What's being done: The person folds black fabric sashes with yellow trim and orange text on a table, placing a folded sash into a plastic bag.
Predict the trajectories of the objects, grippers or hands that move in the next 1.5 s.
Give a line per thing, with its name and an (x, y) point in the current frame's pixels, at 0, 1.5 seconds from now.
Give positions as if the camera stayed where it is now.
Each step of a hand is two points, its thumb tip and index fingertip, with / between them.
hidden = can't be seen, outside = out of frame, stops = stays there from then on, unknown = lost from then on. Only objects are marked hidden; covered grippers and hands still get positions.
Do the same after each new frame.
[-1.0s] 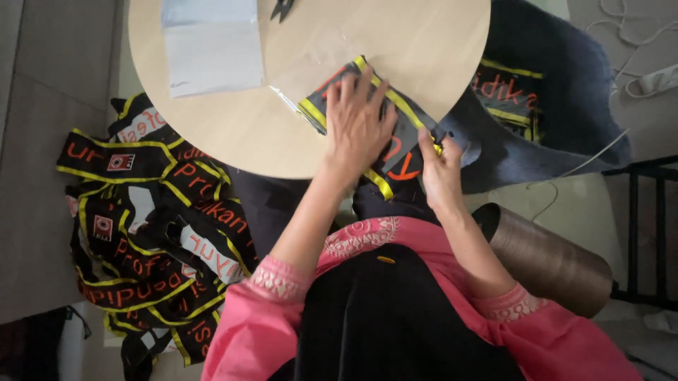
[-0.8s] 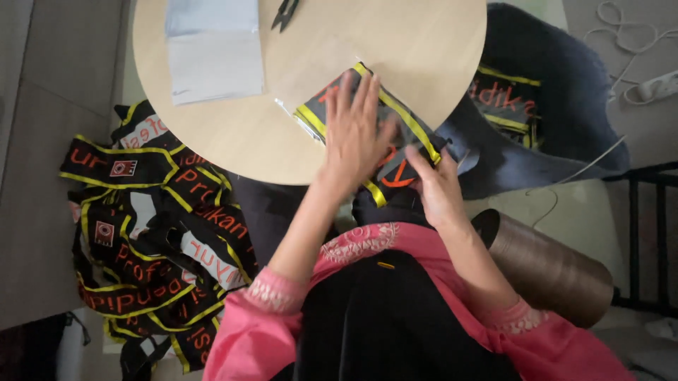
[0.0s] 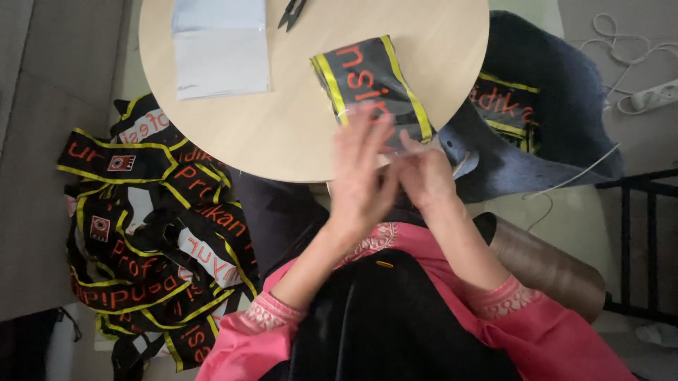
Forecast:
clear plastic bag: (373, 97) (374, 111)
left hand: (392, 163)/(391, 121) (356, 159)/(353, 159)
right hand: (396, 125)/(400, 111) (412, 150)/(417, 153)

